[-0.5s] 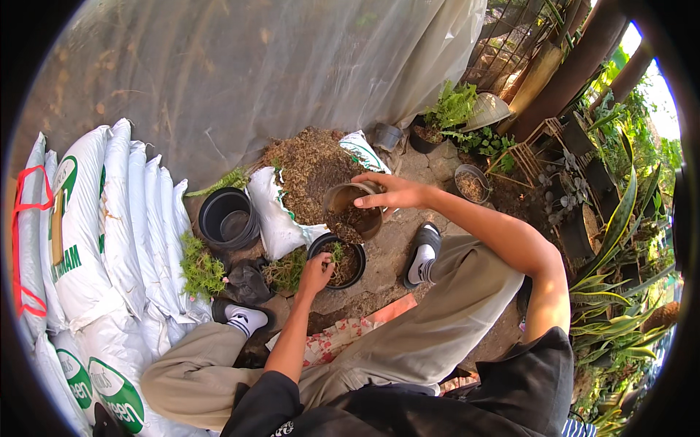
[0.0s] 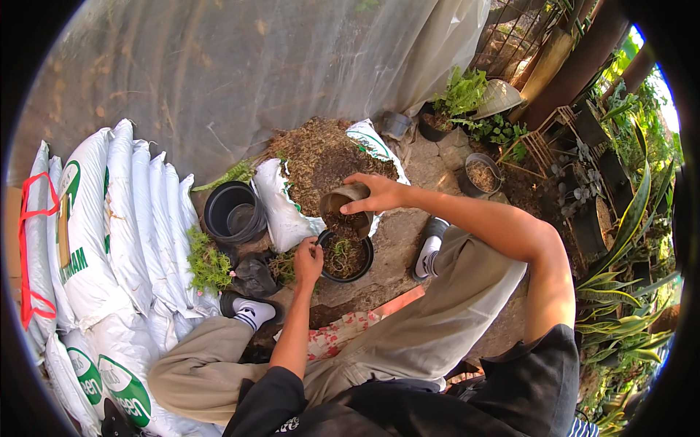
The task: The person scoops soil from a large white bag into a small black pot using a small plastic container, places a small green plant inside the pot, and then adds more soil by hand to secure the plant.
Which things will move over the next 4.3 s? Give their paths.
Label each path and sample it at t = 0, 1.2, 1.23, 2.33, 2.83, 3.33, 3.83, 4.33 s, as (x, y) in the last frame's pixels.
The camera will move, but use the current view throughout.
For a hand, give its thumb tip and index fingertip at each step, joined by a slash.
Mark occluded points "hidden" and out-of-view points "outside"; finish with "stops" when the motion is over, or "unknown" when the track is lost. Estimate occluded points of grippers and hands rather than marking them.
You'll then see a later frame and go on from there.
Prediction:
small plastic scoop container: (347, 210) (343, 212) (343, 212) (347, 213) (358, 213) (386, 206) (382, 235) (377, 242)
left hand: (320, 247)/(315, 239) (329, 262)/(317, 255) (329, 262)/(317, 255) (333, 265)/(330, 262) (328, 262)/(327, 256) (353, 269)/(346, 260) (350, 240)/(348, 226) (348, 244)/(355, 231)
right hand: (344, 211)/(348, 186) (340, 223)/(342, 188) (340, 223)/(343, 188) (343, 224)/(346, 190) (354, 223)/(359, 190) (382, 217)/(394, 182) (379, 250)/(396, 217) (378, 256)/(395, 223)

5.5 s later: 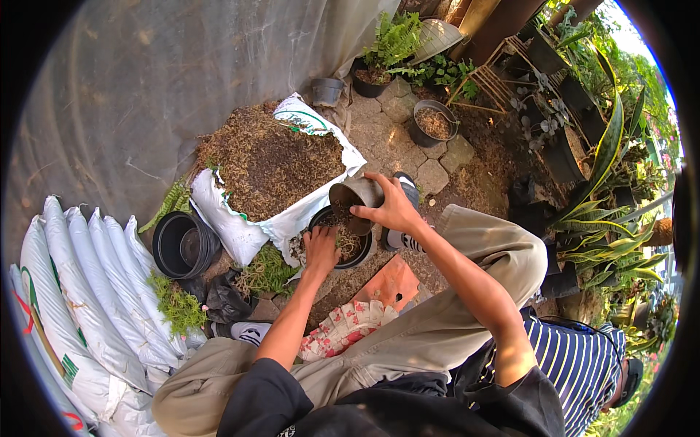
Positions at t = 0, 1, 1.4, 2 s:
left hand: (338, 252)/(335, 227) (340, 260)/(342, 242) stops

